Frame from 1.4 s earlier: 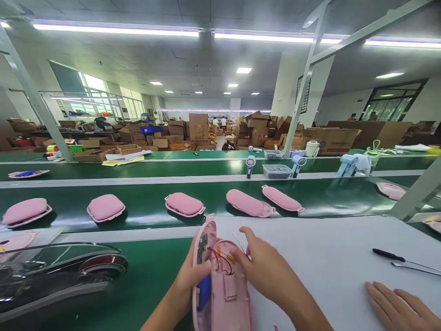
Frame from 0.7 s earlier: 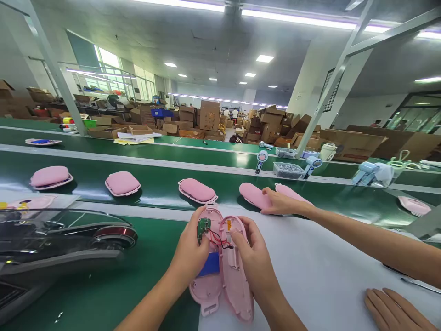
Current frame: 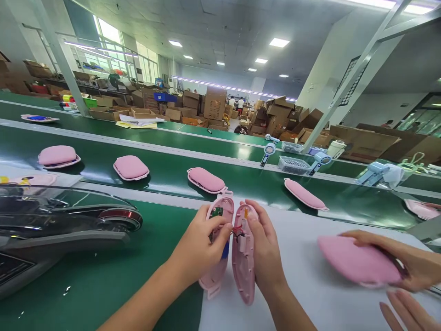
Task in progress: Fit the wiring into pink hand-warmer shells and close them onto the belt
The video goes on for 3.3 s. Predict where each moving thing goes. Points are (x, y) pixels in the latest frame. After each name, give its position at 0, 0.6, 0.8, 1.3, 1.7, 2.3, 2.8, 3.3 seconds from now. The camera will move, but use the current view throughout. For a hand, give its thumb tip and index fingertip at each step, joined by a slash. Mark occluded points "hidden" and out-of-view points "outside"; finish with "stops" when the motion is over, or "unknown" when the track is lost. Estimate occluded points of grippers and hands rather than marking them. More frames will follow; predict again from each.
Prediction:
pink hand-warmer shell: (231, 248) (224, 249) (222, 248) (218, 250) (223, 249) (224, 253) (222, 259) (223, 260)
left hand: (227, 224)/(234, 230) (219, 230)/(228, 235) (218, 223)/(225, 219) (215, 223)/(225, 210) (228, 227)/(226, 204) (220, 208)/(232, 203) (225, 209)/(236, 209) (223, 206)/(234, 216)
right hand: (250, 212)/(244, 205) (242, 211)/(239, 207) (237, 216)/(237, 202) (228, 217)/(229, 204) (235, 215)/(234, 203) (235, 211)/(230, 203) (233, 212)/(230, 206) (237, 213)/(234, 208)

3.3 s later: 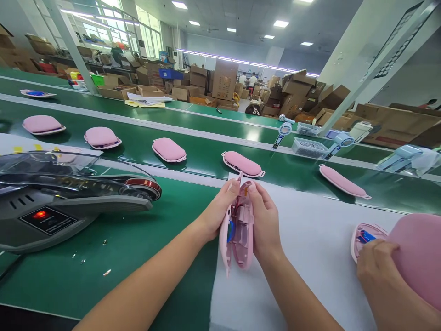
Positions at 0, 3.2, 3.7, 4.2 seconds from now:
pink hand-warmer shell: (237, 226) outside outside outside
right hand: (252, 186)/(247, 183) (269, 328)/outside (250, 329)/outside (250, 324)/outside

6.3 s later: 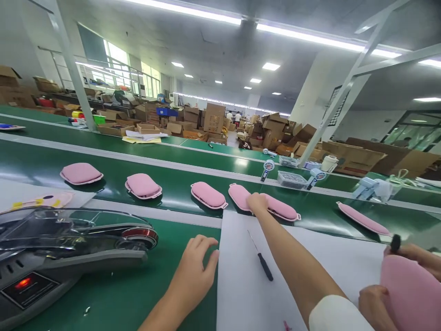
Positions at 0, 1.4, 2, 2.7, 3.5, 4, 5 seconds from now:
pink hand-warmer shell: (208, 195) (235, 325) (235, 328) outside (232, 330) (235, 327) outside
small black-handled screwdriver: (263, 262) (263, 262) (263, 262) outside outside (269, 322) (283, 286)
left hand: (216, 250)/(220, 250) (186, 263)/(228, 265) (190, 265)/(228, 264) (198, 262)/(233, 268) (200, 260)/(237, 276) (199, 261)/(233, 266) (210, 272)/(253, 294)

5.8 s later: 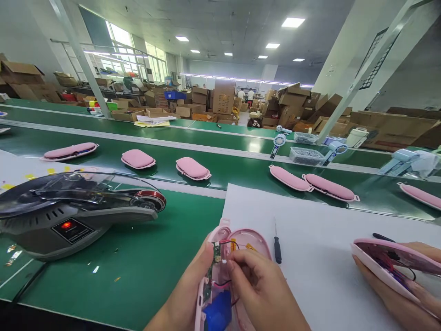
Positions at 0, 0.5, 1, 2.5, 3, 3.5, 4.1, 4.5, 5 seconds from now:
pink hand-warmer shell: (229, 280) (234, 281) (237, 278) hidden (246, 280) (255, 278) (247, 278) (247, 279) (244, 281)
right hand: (230, 262)/(223, 275) (231, 270)/(233, 281) (229, 264)/(228, 275) (251, 272)/(252, 282) (246, 263)/(247, 276) unknown

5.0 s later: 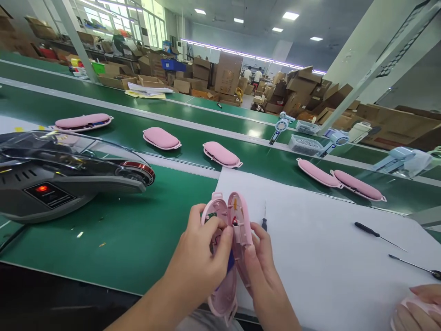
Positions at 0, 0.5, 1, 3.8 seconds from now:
pink hand-warmer shell: (227, 253) (229, 257) (229, 258) (203, 283)
left hand: (226, 230)/(229, 237) (219, 229)/(227, 226) (230, 226)/(223, 207) (203, 244)/(222, 249)
right hand: (249, 242)/(243, 222) (248, 248)/(243, 230) (246, 251)/(243, 230) (232, 209)/(215, 243)

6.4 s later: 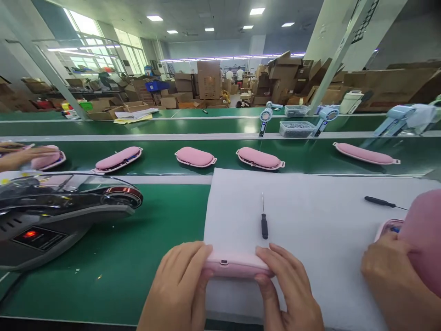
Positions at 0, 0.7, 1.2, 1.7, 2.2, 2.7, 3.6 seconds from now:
pink hand-warmer shell: (233, 264) (236, 260) (240, 208) (243, 177) (245, 155) stops
pink hand-warmer shell: (195, 157) (195, 157) (195, 157) (195, 157) (192, 151) (190, 225) (204, 256)
right hand: (261, 275)/(254, 255) (245, 269)/(235, 256) unknown

